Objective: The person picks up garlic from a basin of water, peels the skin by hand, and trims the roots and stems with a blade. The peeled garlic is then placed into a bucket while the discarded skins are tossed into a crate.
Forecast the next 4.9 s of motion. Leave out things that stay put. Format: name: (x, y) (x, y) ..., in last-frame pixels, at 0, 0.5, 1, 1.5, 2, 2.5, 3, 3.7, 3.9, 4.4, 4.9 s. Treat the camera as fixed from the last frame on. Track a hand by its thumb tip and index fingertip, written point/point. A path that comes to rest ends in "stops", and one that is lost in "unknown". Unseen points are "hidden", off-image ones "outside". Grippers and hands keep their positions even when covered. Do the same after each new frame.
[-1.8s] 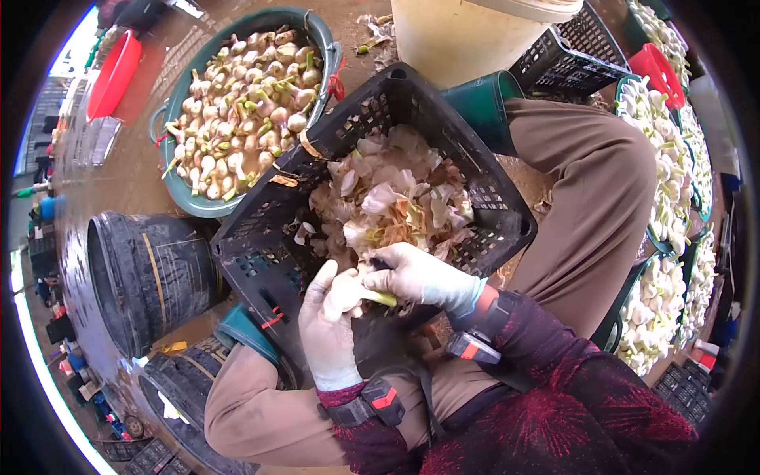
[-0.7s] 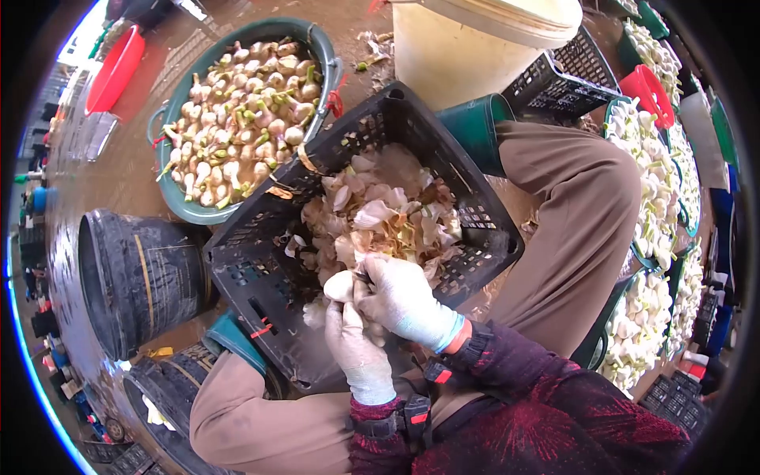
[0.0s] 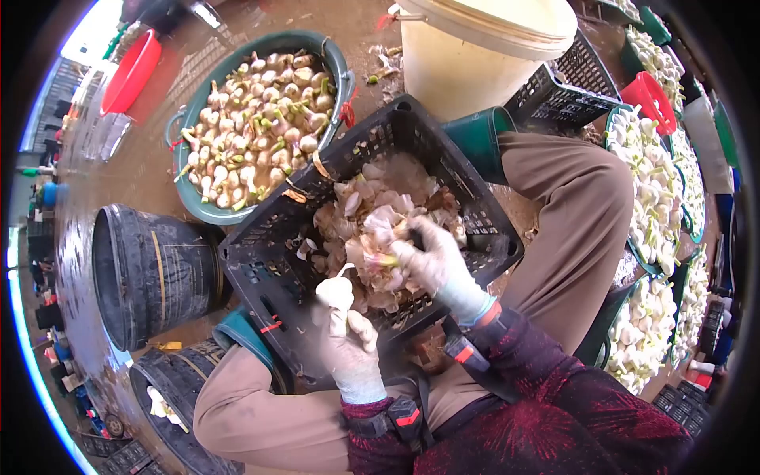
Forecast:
garlic bulb with green stem: (335, 292) (417, 130) hidden hidden hidden hidden hidden hidden hidden hidden hidden
garlic bulb with green stem: hidden hidden hidden hidden hidden (376, 272) (340, 298) (351, 306) (353, 305) (339, 310) (344, 288)
small black-handled knife: (417, 239) (409, 242) (408, 248) (398, 253) (399, 239) (408, 257) (374, 290) (381, 295) (384, 288) (380, 287) (375, 285)
left hand: (329, 311)/(342, 300) (403, 168)/(409, 149) (253, 163)/(243, 164) (232, 172)/(230, 170) (274, 116)/(272, 113) (354, 277)/(377, 267) (337, 294)/(331, 279) (339, 304)/(336, 286) (358, 303)/(346, 285) (320, 316)/(330, 287) (333, 294)/(335, 276)
right hand: (389, 249)/(387, 234) (396, 249)/(395, 248) (390, 248)/(391, 252) (382, 253)/(385, 255) (383, 241)/(386, 242) (384, 273)/(372, 270) (374, 311)/(362, 279) (372, 305)/(376, 294) (373, 302)/(376, 296) (388, 270)/(400, 268) (363, 293)/(373, 285)

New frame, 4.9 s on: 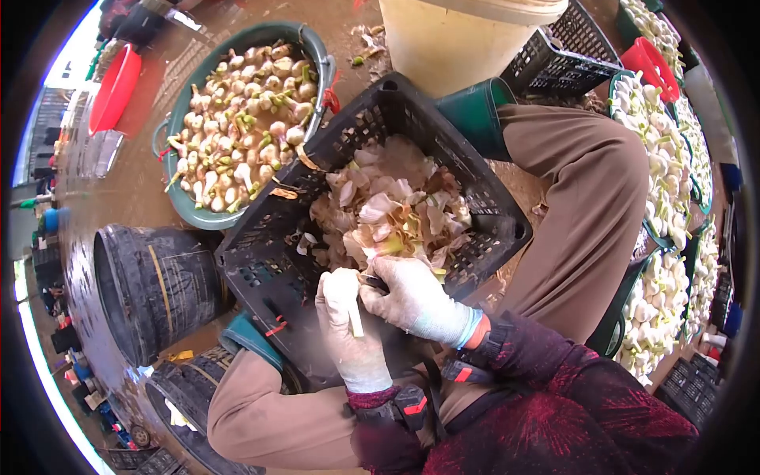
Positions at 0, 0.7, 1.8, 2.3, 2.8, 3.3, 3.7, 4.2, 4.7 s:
garlic bulb with green stem: (342, 289) (324, 296) hidden hidden hidden hidden hidden hidden hidden
garlic bulb with green stem: hidden hidden hidden (248, 161) (340, 303) (346, 307) (353, 302) (363, 300) (339, 322)
small black-handled knife: (374, 283) (406, 225) (391, 245) hidden hidden hidden (384, 288) hidden hidden
orange string: (284, 192) (284, 192) (284, 192) (280, 194) (302, 221) (306, 222) (315, 222) (312, 231) (309, 228)
left hand: (330, 297)/(331, 277) (316, 320)/(333, 293) (269, 163)/(262, 165) (238, 164)/(253, 158) (320, 311)/(334, 293) (329, 304)/(340, 293) (329, 304)/(343, 281) (356, 307)/(346, 281) (322, 338)/(316, 301)
right hand: (361, 292)/(372, 282) (401, 236)/(404, 222) (381, 251)/(389, 246) (376, 250)/(370, 228) (374, 309)/(357, 284) (374, 311)/(375, 295) (374, 299)/(376, 287) (372, 282)/(369, 277) (411, 245)/(411, 228)

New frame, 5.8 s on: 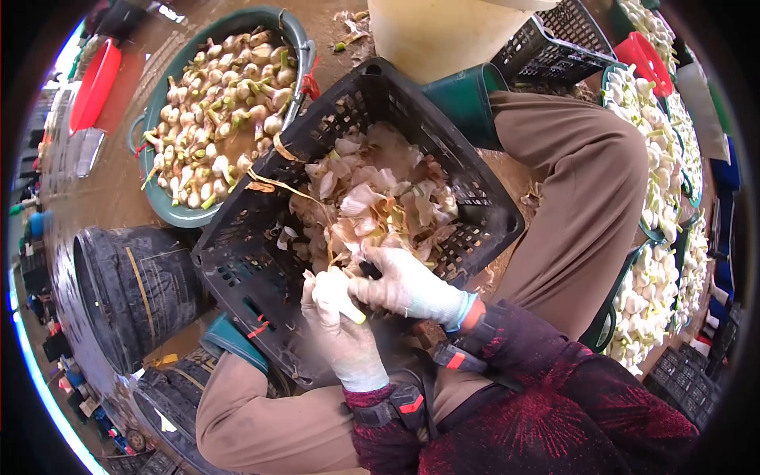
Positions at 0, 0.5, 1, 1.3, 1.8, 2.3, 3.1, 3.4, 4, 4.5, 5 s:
garlic bulb with green stem: (332, 291) (343, 269) (336, 281) (344, 273) (328, 285) (309, 293) hidden hidden hidden hidden hidden
garlic bulb with green stem: hidden hidden hidden hidden hidden hidden hidden hidden (324, 289) (333, 298) (333, 302)
small black-handled knife: (369, 270) (369, 277) (371, 283) (371, 261) (371, 259) (371, 256) hidden hidden hidden hidden (365, 295)
orange string: (304, 197) (297, 218) (268, 184) stops
left hand: (326, 297)/(314, 279) (340, 298)/(335, 283) (339, 302)/(336, 299) (350, 293)/(348, 295) (338, 299)/(326, 294) (299, 323)/(311, 318) (201, 163)/(200, 169) (227, 158)/(223, 161) (337, 291)/(309, 279) (342, 312)/(315, 296) (333, 308)/(323, 289)
right hand: (353, 287)/(360, 275) (366, 275)/(368, 263) (355, 297)/(361, 271) (365, 260)/(377, 254) (374, 228)/(387, 223) (357, 264)/(362, 254) (364, 266)/(370, 258) (363, 263)/(355, 251) (352, 300)/(336, 270) (362, 311)/(353, 287) (356, 312)/(363, 291)

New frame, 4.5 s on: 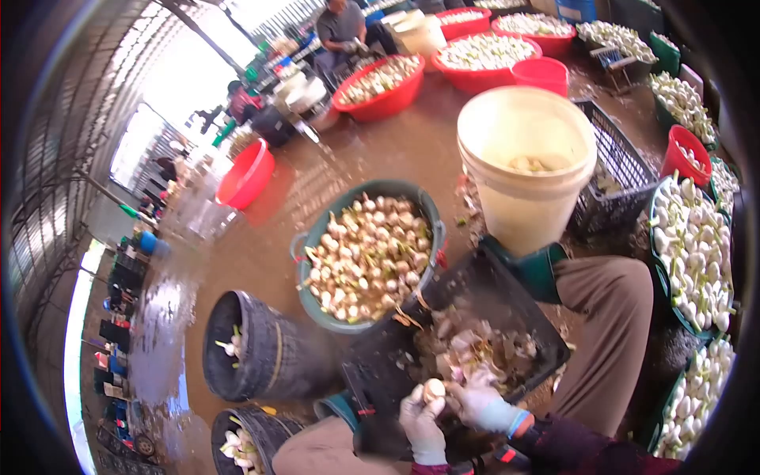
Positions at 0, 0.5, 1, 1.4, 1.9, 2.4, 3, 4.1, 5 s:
garlic bulb with green stem: (433, 391) (434, 391) (441, 389) (427, 395) (445, 382) (438, 383) (440, 379) (428, 390) (235, 328)
small black-handled knife: hidden (454, 392) (464, 382) (463, 380) (461, 377) (475, 357) (456, 378) (470, 365) (471, 367)
left hand: (437, 400)/(422, 388) (432, 396)/(428, 386) (437, 393)/(432, 382) (411, 400)/(413, 382) (441, 390)/(431, 376) (436, 394)/(435, 385) (443, 389)/(433, 379) (422, 399)/(436, 396) (269, 318)/(287, 309)
right hand: (449, 401)/(448, 387) (446, 399)/(453, 390) (449, 390)/(454, 385) (469, 379)/(478, 369) (452, 383)/(459, 379) (463, 360)/(462, 360) (454, 383)/(459, 377) (451, 374)/(457, 369) (460, 374)/(462, 372)

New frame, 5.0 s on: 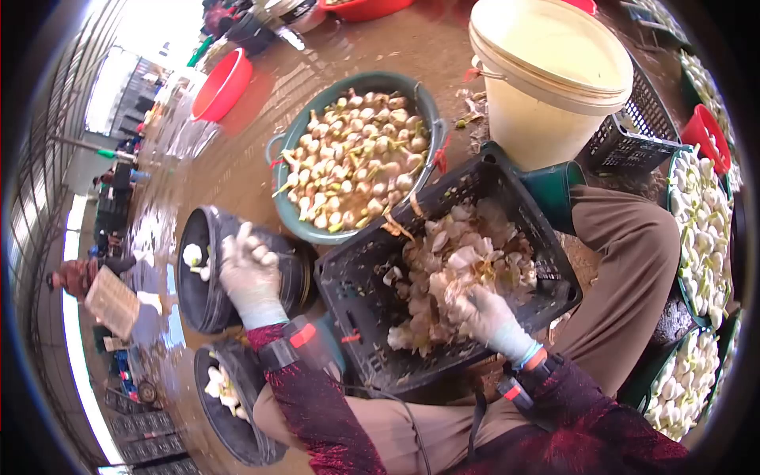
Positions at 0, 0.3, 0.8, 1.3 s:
small black-handled knife: (473, 294) (474, 295) (474, 287) (463, 313)
left hand: (232, 236)/(253, 222) (347, 173)/(342, 168) (331, 169)/(329, 167) (424, 313)/(430, 302)
right hand: (461, 303)/(462, 299) (466, 298)/(466, 291) (464, 290)/(466, 287) (447, 323)/(438, 304)

